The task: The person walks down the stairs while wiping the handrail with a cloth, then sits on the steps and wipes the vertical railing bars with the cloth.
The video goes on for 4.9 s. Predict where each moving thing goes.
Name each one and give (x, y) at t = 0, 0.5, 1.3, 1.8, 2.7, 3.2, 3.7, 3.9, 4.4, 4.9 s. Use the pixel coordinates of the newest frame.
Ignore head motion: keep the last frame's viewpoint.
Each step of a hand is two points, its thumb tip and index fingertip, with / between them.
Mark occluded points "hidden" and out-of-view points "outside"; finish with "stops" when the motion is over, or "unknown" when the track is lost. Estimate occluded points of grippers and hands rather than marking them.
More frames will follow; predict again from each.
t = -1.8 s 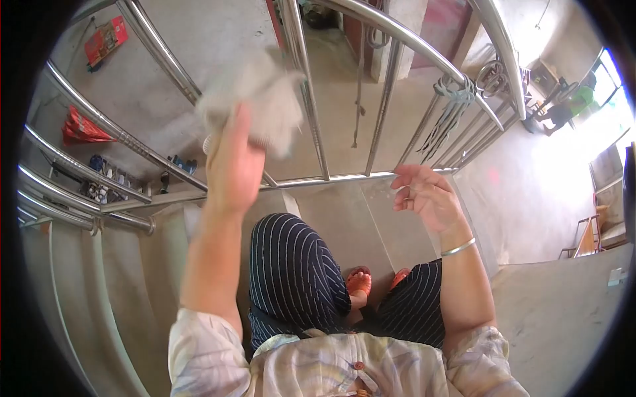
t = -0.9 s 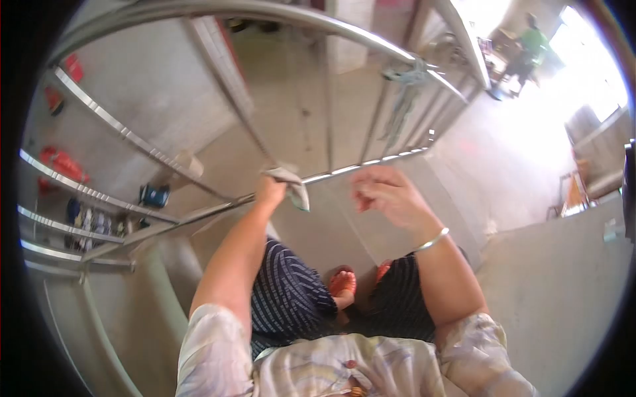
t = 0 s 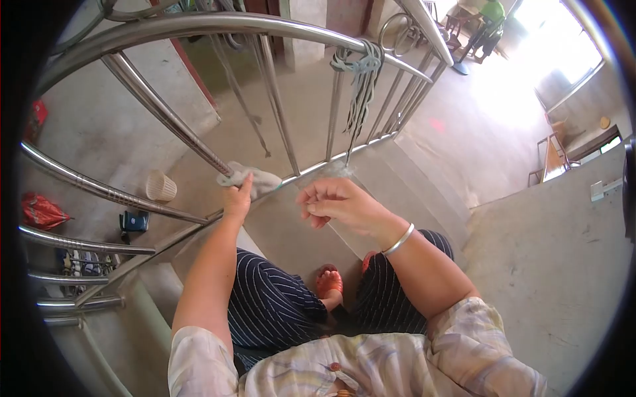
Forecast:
grey cleaning cloth with teal trim: (254, 180) (206, 122) (257, 193) (283, 70) (287, 86) (299, 173) (196, 192) (119, 133) (224, 213) (190, 122)
left hand: (248, 176)/(245, 174) (191, 106)/(182, 102) (253, 186)/(248, 184) (284, 52)/(281, 51) (288, 71)/(282, 74) (295, 166)/(297, 166) (152, 217)/(151, 185) (92, 125)/(102, 104) (218, 197)/(218, 209) (181, 114)/(184, 117)
right hand: (310, 205)/(302, 204) (313, 217)/(303, 212) (310, 223)/(304, 217) (315, 224)/(307, 216) (313, 263)/(305, 248) (321, 248)/(312, 232) (306, 239)/(298, 223) (305, 242)/(300, 227) (315, 236)/(311, 222) (313, 244)/(308, 227)

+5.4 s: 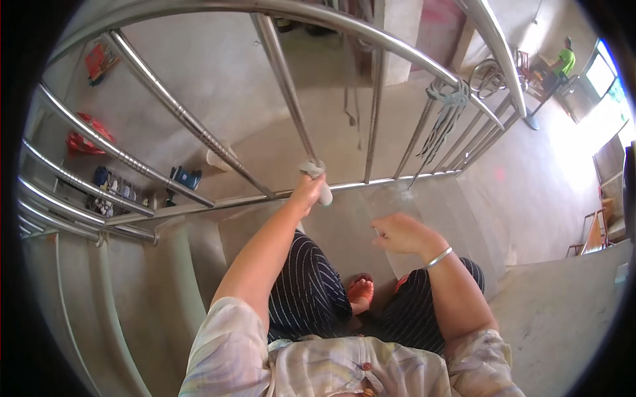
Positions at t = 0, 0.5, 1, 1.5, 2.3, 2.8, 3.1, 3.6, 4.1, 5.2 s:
grey cleaning cloth with teal trim: (318, 179) (308, 98) (234, 163) (177, 106) (135, 73) (262, 189) (184, 133) (176, 112) (156, 98) (218, 134)
left hand: (325, 174)/(324, 169) (304, 89)/(301, 87) (196, 170)/(200, 155) (188, 101)/(189, 102) (155, 75)/(158, 79) (270, 192)/(269, 192) (199, 134)/(203, 130) (212, 116)/(198, 102) (152, 92)/(146, 82) (205, 109)/(197, 109)
right hand: (377, 241)/(375, 227) (367, 241)/(365, 228) (371, 238)/(370, 224) (362, 246)/(361, 233) stops

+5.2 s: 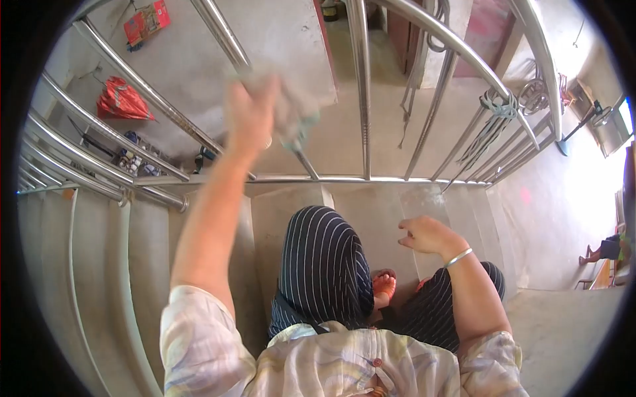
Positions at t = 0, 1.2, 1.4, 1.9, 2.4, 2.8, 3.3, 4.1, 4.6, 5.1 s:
grey cleaning cloth with teal trim: (283, 104) (118, 114) (154, 31) (260, 172) (50, 116) (114, 96) (154, 169) (182, 176) (163, 175) (235, 176)
left hand: (275, 76)/(263, 76) (81, 114)/(82, 100) (108, 23)/(102, 23) (244, 167)/(241, 155) unknown

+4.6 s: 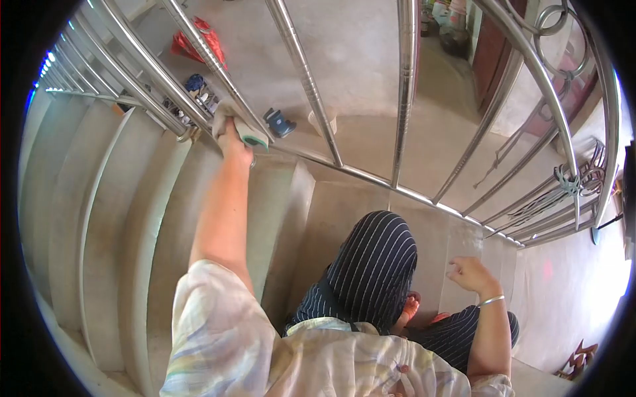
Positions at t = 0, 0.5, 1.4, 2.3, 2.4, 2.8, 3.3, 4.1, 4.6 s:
grey cleaning cloth with teal trim: (241, 127) (320, 156) (324, 162) (372, 164) (377, 178) (391, 108) (392, 177) (429, 206) (408, 196)
left hand: (229, 117)/(236, 112) (332, 160)/(331, 155) (340, 171)/(340, 168) (385, 178)/(384, 176) (382, 182)/(382, 180) (392, 121)/(397, 117) (394, 195)/(387, 193) (423, 213)/(420, 203) (392, 194)/(394, 191)
right hand: (451, 275)/(453, 265) (451, 276)/(452, 264) (450, 275)/(451, 262) (447, 274)/(450, 266) (448, 275)/(450, 267) (451, 278)/(454, 269) (454, 277)/(455, 264) (454, 286)/(459, 278) (457, 286)/(460, 278)

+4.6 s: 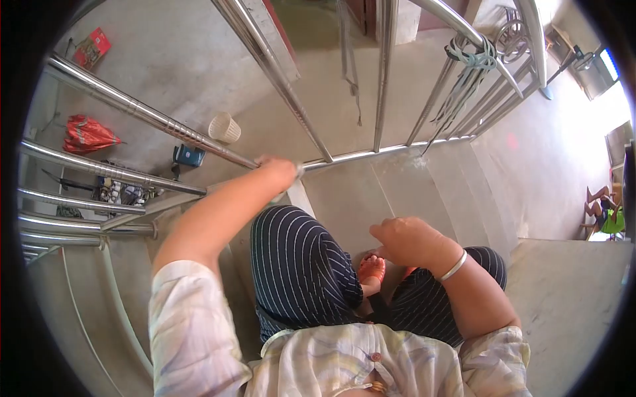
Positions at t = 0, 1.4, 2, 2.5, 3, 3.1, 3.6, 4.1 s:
grey cleaning cloth with teal trim: (297, 171) (330, 176) (359, 195) (260, 24) (336, 162) (336, 155) (305, 46) (339, 160)
left hand: (278, 180)/(280, 175) (315, 170)/(313, 170) (355, 185)/(342, 189) (204, 21)/(220, 24) (327, 153)/(324, 143) (325, 147)/(323, 136) (283, 39)/(273, 28) (323, 146)/(319, 138)
right hand: (383, 251)/(384, 238) (373, 257)/(373, 246) (370, 242)/(369, 227) (371, 237)/(375, 225) (376, 237)/(379, 224) (378, 236)/(381, 224) (371, 243)/(376, 229) (380, 233)/(385, 221)

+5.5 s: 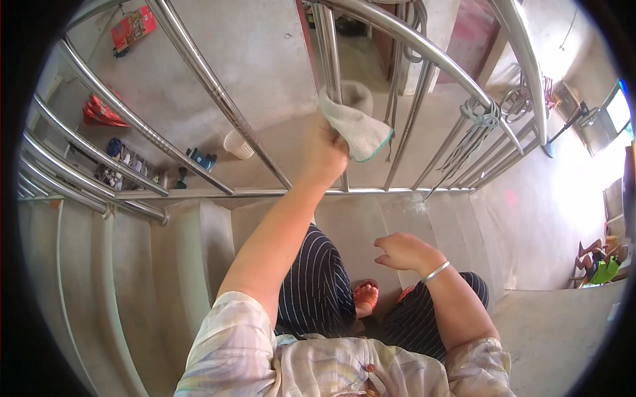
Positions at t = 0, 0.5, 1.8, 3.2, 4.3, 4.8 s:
grey cleaning cloth with teal trim: (355, 123) (349, 180) (283, 155) (54, 112) (117, 81) hidden
left hand: (348, 133)/(347, 118) (336, 176)/(333, 164) (282, 148)/(280, 140) (44, 133)/(48, 117) (96, 90)/(94, 80) unknown

